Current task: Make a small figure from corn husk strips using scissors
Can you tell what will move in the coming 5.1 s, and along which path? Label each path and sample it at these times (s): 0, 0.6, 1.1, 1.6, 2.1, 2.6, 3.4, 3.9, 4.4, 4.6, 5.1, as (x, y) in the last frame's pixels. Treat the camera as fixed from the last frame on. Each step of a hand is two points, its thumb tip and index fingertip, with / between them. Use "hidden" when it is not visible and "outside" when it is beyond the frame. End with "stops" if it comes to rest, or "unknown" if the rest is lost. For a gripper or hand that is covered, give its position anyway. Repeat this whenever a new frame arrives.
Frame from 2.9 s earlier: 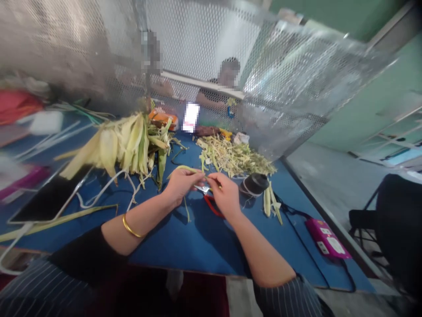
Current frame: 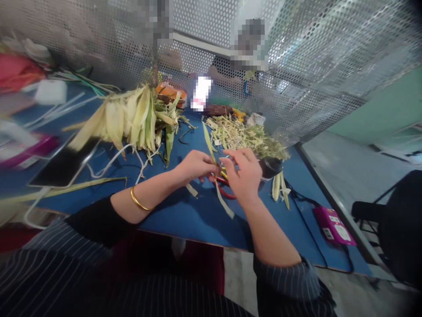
green corn husk strip figure: (216, 170) (203, 161) (204, 157) (215, 155) (214, 158) (218, 158) (206, 149) (222, 158) (215, 151) stops
left hand: (220, 170)/(220, 172) (208, 148)/(213, 153) (210, 148)/(214, 152) (221, 151)/(220, 157) (221, 155)/(221, 157) (219, 161)/(221, 158) (214, 149)/(210, 149) (225, 163)/(224, 168) (220, 155)/(218, 159) (219, 154)/(216, 154) (219, 153)/(210, 151)
right hand: (223, 159)/(224, 154) (210, 176)/(207, 175) (203, 176)/(193, 171) (223, 157)/(220, 159) (223, 157)/(220, 159) (225, 156)/(222, 159) (219, 162)/(211, 156) (229, 154)/(223, 155) (222, 158)/(223, 148) (226, 160)/(219, 157) (231, 151)/(223, 153)

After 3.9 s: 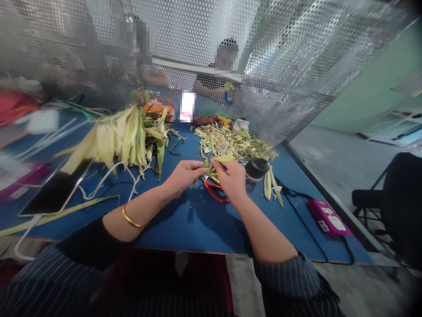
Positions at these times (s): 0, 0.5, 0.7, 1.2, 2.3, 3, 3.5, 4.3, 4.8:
green corn husk strip figure: (208, 166) (201, 160) (199, 159) (200, 160) (204, 164) (205, 166) (207, 168) (210, 177) (214, 183)
left hand: (211, 170)/(211, 175) (205, 163)/(205, 167) (205, 162)/(203, 163) (204, 161)/(197, 160) (205, 165)/(198, 162) (207, 168)/(201, 165) (210, 169)/(203, 167) (210, 180)/(207, 177) (215, 187)/(215, 190)
right hand: (215, 161)/(210, 162) (208, 166)/(209, 156) (213, 167)/(206, 165) (216, 158)/(210, 161) (213, 164)/(210, 168) (212, 167)/(211, 172) (214, 169)/(213, 174) (210, 168)/(215, 179) (210, 171)/(211, 173)

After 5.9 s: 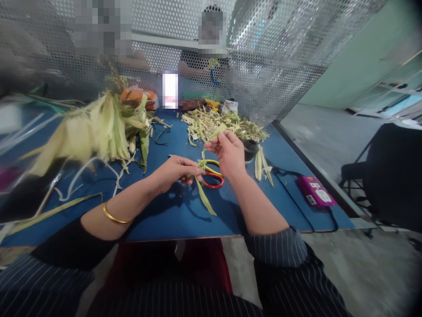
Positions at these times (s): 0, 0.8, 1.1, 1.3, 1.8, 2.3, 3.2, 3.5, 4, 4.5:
green corn husk strip figure: (201, 167) (194, 155) (195, 159) (199, 167) (199, 167) (195, 168) (183, 155) (181, 152) stops
left hand: (203, 170)/(202, 176) (193, 152)/(192, 158) (198, 159)/(196, 166) (203, 169)/(200, 177) (203, 171)/(199, 179) (203, 167)/(200, 176) (192, 149)/(195, 150) (189, 146)/(192, 148) (183, 142)/(187, 141) (182, 138)/(189, 145)
right hand: (220, 132)/(219, 137) (205, 147)/(198, 145) (209, 144)/(197, 147) (198, 157)/(199, 161) (197, 149)/(200, 156) (196, 153)/(200, 158) (205, 143)/(204, 149) (184, 161)/(187, 167) (182, 172)/(189, 177) (194, 153)/(194, 144)

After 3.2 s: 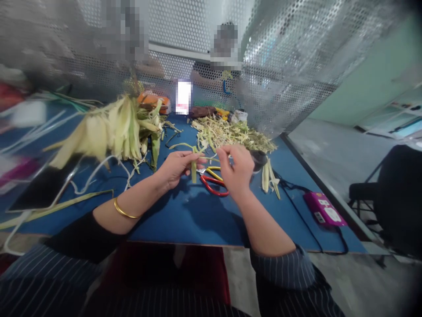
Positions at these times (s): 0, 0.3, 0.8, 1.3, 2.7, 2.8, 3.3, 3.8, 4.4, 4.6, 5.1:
green corn husk strip figure: (194, 159) (193, 156) (191, 155) (192, 156) (195, 160) (196, 160) (201, 162) (193, 153) (199, 158) (195, 153) (191, 151)
left hand: (204, 155)/(206, 156) (202, 152)/(203, 154) (196, 147)/(199, 147) (196, 144)/(201, 151) (204, 159)/(201, 165) (204, 161)/(201, 169) (207, 166)/(208, 172) (197, 143)/(203, 154) (205, 157)/(205, 164) (198, 146)/(203, 153) (197, 143)/(200, 144)
right hand: (218, 151)/(216, 156) (195, 165)/(197, 172) (193, 176)/(199, 181) (206, 158)/(206, 150) (204, 143)/(207, 154) (207, 140)/(211, 150) (195, 146)/(197, 154) (219, 133)/(214, 146) (204, 144)/(205, 153) (214, 139)/(211, 142) (192, 157)/(191, 164)

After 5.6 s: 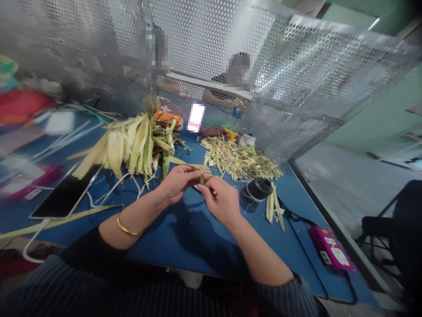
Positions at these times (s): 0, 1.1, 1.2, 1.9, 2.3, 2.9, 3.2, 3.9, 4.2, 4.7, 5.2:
green corn husk strip figure: (201, 178) (206, 191) (207, 191) (206, 185) (206, 185) (200, 176) (198, 179) (197, 174) (197, 175) (212, 196) (197, 183)
left hand: (206, 172)/(208, 170) (211, 187)/(209, 198) (213, 193)/(206, 204) (210, 177)/(211, 191) (210, 182)/(211, 188) (206, 171)/(208, 169) (205, 171)/(207, 172) (201, 163)/(205, 168) (203, 169)/(201, 175) (216, 205)/(210, 213) (205, 176)/(206, 183)
right hand: (203, 185)/(206, 192) (210, 180)/(207, 182) (207, 181)/(206, 185) (218, 172)/(210, 174) (215, 176)/(213, 179) (197, 184)/(200, 190) (198, 187)/(200, 195) (209, 185)/(208, 183) (203, 185)/(203, 192) (208, 182)/(209, 187) (204, 192)/(202, 192)

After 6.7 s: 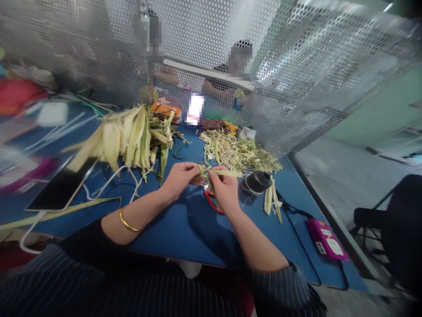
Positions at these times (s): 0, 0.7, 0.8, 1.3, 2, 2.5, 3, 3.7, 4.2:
left hand: (205, 167)/(204, 173) (205, 167)/(206, 168) (201, 162)/(200, 163) (208, 175)/(210, 173) (207, 172)/(207, 175) (205, 172)/(203, 173) (206, 173)/(204, 173) (206, 177)/(204, 176) (205, 178)/(203, 176)
right hand: (209, 170)/(211, 174) (211, 168)/(209, 175) (209, 170)/(206, 174) (212, 173)/(209, 172) (212, 175)/(210, 171) (215, 174)/(213, 173) (212, 175)/(214, 185) (208, 176)/(213, 187) (210, 175)/(209, 180)

